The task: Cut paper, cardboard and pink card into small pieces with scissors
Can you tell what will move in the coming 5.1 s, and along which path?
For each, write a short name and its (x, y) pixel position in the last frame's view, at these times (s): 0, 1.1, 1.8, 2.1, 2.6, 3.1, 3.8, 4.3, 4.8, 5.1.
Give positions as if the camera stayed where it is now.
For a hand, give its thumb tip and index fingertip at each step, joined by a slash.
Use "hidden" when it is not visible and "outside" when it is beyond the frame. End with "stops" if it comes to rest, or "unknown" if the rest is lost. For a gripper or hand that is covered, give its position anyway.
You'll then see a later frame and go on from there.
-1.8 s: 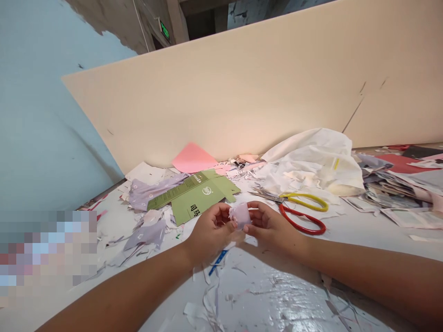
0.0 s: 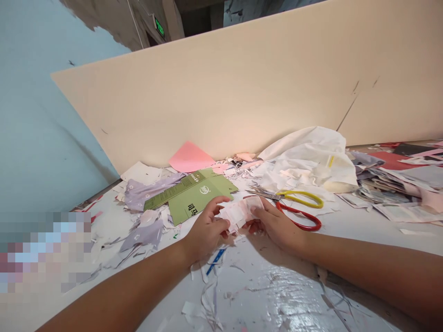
small folded pale paper: (239, 213) (245, 220) (387, 172) outside hidden hidden hidden hidden hidden hidden
pink card sheet: (190, 158) (190, 158) (190, 158) (190, 158) (190, 158) (190, 158) (195, 159) (197, 121) (219, 159) (213, 157)
left hand: (229, 223)/(229, 202) (236, 225)/(236, 217) (239, 238)/(252, 233) (233, 234)/(247, 231) (218, 226)/(240, 220) (194, 172)/(194, 169) (185, 156)/(187, 155) (166, 114)/(162, 117) (216, 181)/(212, 178) (220, 186)/(216, 185)
right hand: (250, 208)/(247, 207) (251, 223)/(249, 228) (384, 130)/(404, 115) (302, 175)/(304, 172) (305, 215)/(301, 202) (313, 210)/(303, 203) (298, 215)/(288, 207) (288, 210)/(288, 205) (281, 198)/(290, 205) (282, 192)/(287, 202)

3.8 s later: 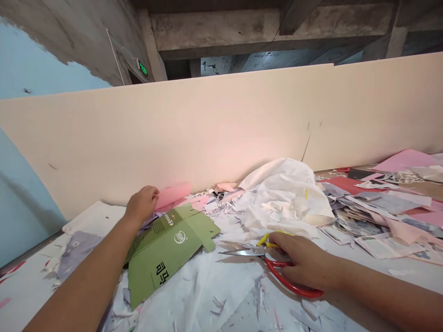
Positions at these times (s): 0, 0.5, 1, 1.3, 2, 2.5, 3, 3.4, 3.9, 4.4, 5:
scissors with red and yellow handles: (268, 254) (269, 253) (272, 247) (272, 241) (270, 239) (269, 241) (271, 238) (271, 242) stops
pink card sheet: (171, 196) (170, 159) (197, 199) (190, 198) (188, 197) (194, 198) (192, 198) (187, 197) (194, 197) (193, 200) (198, 202)
left hand: (157, 196)/(160, 194) (128, 158)/(124, 160) (193, 231)/(188, 226) (198, 238)/(193, 235) (198, 247)/(196, 241) (204, 249)/(201, 244) (203, 247)/(199, 242) (200, 247)/(197, 241) (205, 247)/(201, 244) (205, 247)/(201, 247) (206, 248)/(201, 249)
right hand: (291, 268)/(279, 256) (279, 263)/(278, 254) (269, 253)/(281, 259) (269, 243)/(277, 254) (268, 244)/(277, 252) (267, 249)/(275, 256) (268, 245)/(275, 252) (268, 248)/(277, 254) (267, 247)/(274, 255) (267, 248)/(277, 259) (269, 255)/(279, 260)

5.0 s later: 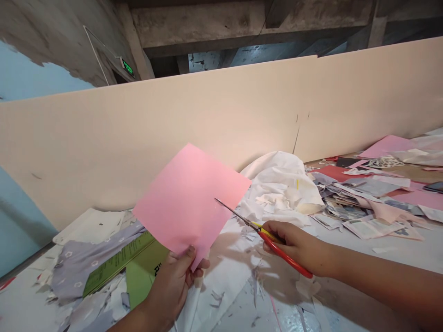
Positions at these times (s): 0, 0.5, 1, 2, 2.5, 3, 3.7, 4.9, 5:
scissors with red and yellow handles: (262, 233) (262, 236) (263, 237) (264, 242) (263, 238) (263, 237) (265, 238) (265, 241) (265, 241)
pink card sheet: (191, 200) (195, 205) (192, 203) (200, 212) (196, 213) (193, 212) (193, 212) (202, 230) (202, 232)
left hand: (201, 245)/(197, 246) (203, 247)/(205, 256) (201, 249)/(206, 263) (202, 249)/(203, 241) (204, 249)/(204, 251) (201, 252)/(201, 245) (205, 253)/(207, 256) (211, 262)/(212, 267) (211, 263)/(213, 268)
right hand: (262, 246)/(272, 249) (265, 255)/(269, 253) (263, 253)/(272, 254) (271, 262)/(273, 262) (265, 254)/(266, 254) (265, 256)/(272, 255) (266, 251)/(275, 257) (276, 245)/(269, 264) (275, 245)/(270, 265)

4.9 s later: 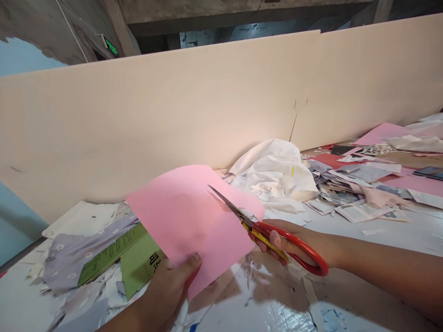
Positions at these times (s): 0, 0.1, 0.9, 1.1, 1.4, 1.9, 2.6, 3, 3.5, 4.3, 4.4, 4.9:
pink card sheet: (195, 219) (196, 222) (197, 214) (198, 226) (205, 235) (197, 236) (214, 245) (212, 248) (210, 253) (217, 257) (217, 258) (212, 248)
left hand: (204, 251)/(206, 255) (205, 252)/(207, 256) (183, 230)/(191, 228) (189, 230)/(191, 226) (196, 236)/(198, 234) (188, 232)/(192, 231) (199, 246)/(207, 243) (199, 245)/(207, 242) (197, 244)/(205, 242) (203, 252)/(210, 250) (202, 251)/(208, 251) (200, 249)/(200, 260)
right hand: (270, 233)/(263, 250) (269, 233)/(264, 252) (257, 244)/(262, 247) (260, 259)/(256, 250) (263, 246)/(259, 253) (261, 236)/(266, 248) (259, 251)/(264, 251) (258, 244)/(264, 253) (264, 238)/(266, 267) (266, 238)/(263, 256) (268, 239)/(261, 255) (264, 254)/(252, 249)

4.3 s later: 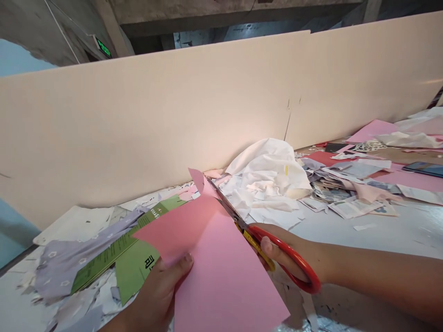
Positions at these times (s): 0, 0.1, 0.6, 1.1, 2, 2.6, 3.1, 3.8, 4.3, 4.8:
scissors with red and yellow handles: (253, 233) (252, 233) (253, 235) (252, 230) (255, 231) (255, 231) (253, 234) (262, 197) (256, 205) (258, 203)
pink card sheet: (211, 258) (211, 259) (206, 249) (211, 258) (223, 250) (221, 248) (196, 244) (185, 223) (180, 219) (179, 220)
pink card strip: hidden hidden hidden hidden hidden hidden (249, 207) (235, 217) (231, 224) (238, 232)
left hand: (196, 254)/(204, 251) (195, 252)/(202, 252) (193, 251)/(194, 262) (200, 259)/(204, 257) (208, 258)/(216, 271) (205, 267)/(201, 295) (184, 238)/(188, 234) (202, 274)/(214, 246) (185, 248)/(195, 245) (187, 249)/(195, 252)
right hand: (257, 238)/(256, 255) (259, 238)/(254, 255) (256, 254)/(246, 248) (250, 250)/(251, 246) (254, 241)/(254, 257) (253, 239)/(253, 254) (253, 245)/(260, 255) (255, 205)/(258, 204) (253, 213)/(258, 208) (253, 218)/(263, 208)

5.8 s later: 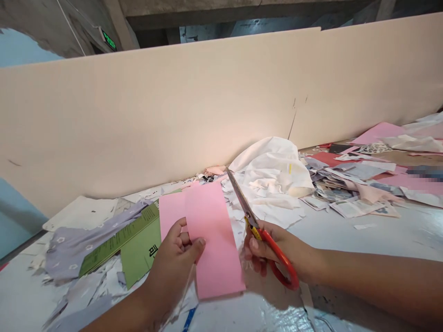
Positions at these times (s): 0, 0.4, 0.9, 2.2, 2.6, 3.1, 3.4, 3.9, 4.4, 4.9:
scissors with red and yellow handles: (257, 228) (256, 217) hidden (278, 190) (276, 189) (275, 190) (266, 200) (270, 199) (250, 220) (259, 223)
pink card strip: (213, 240) (214, 245) (221, 271) (226, 230) (223, 234) (223, 228) (212, 276) (204, 270) (202, 262) (208, 265)
left hand: (207, 234)/(197, 216) (206, 239)/(194, 214) (215, 255)/(216, 234) (193, 238)/(190, 235) (185, 228)/(189, 237) (196, 235)/(192, 234) (189, 258)/(202, 257) (209, 243)/(218, 248) (197, 241)/(211, 242) (196, 234)/(218, 247)
right hand: (249, 243)/(254, 245) (252, 226)/(255, 240) unknown

